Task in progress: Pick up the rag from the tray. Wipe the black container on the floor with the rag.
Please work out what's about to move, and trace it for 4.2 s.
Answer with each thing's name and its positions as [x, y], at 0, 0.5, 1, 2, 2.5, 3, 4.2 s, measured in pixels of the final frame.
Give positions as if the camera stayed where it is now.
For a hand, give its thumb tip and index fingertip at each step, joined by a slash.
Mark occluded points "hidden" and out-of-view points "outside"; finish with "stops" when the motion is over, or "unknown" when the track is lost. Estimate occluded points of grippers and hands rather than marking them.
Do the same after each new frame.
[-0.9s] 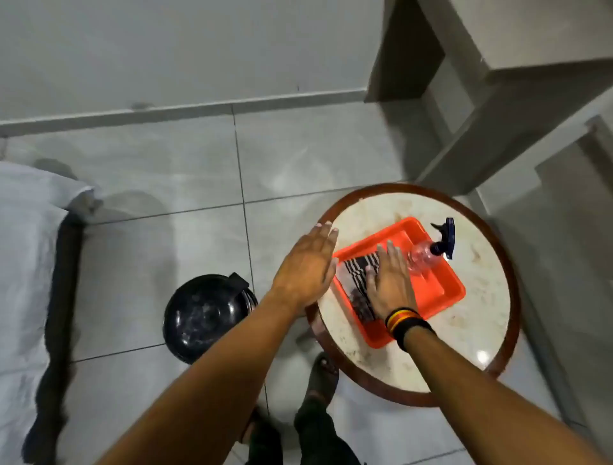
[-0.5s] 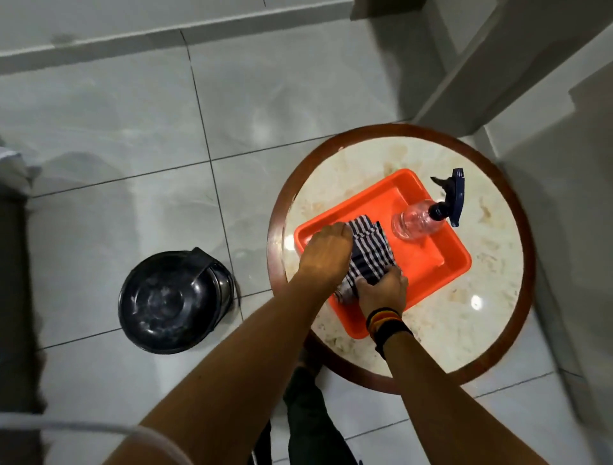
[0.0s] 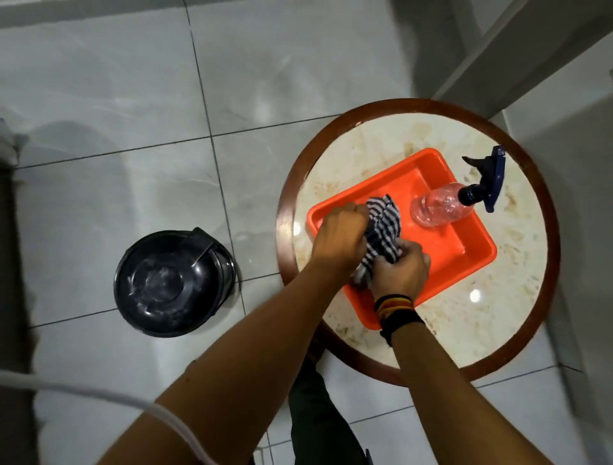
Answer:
black and white checked rag: [379, 238] [216, 243] [151, 286] [137, 276] [177, 270] [141, 274] [180, 264]
left hand: [354, 232]/[361, 216] [199, 259]/[186, 233] [160, 306]/[144, 298] [183, 312]/[122, 299] stops
right hand: [384, 261]/[396, 244] [253, 265]/[256, 234] [183, 277]/[167, 260] [116, 292]/[117, 269] [172, 278]/[168, 253] [121, 281]/[117, 266] [170, 266]/[184, 243]

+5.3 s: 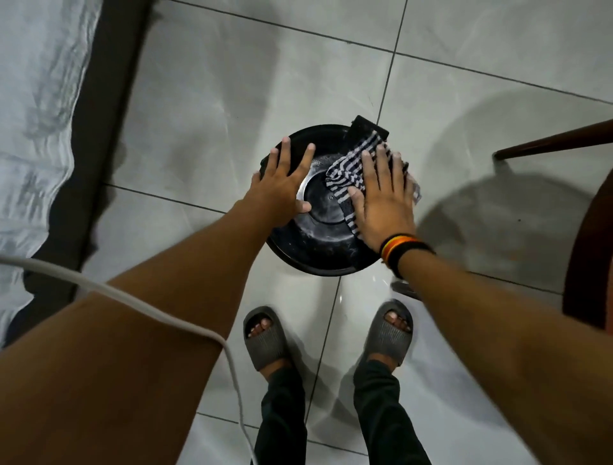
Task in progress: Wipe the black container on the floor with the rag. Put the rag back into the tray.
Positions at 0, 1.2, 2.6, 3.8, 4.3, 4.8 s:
black and white checked rag: [366, 184] [327, 228] [363, 199] [352, 211] [409, 214] outside
left hand: [310, 206]/[308, 145] [285, 180]/[307, 143] [295, 195]/[307, 146] [340, 216]/[299, 192] [369, 196]/[360, 192] unknown
right hand: [356, 188]/[369, 154] [305, 250]/[295, 214] [339, 221]/[334, 186] [371, 213]/[390, 209] [435, 217]/[446, 209] outside

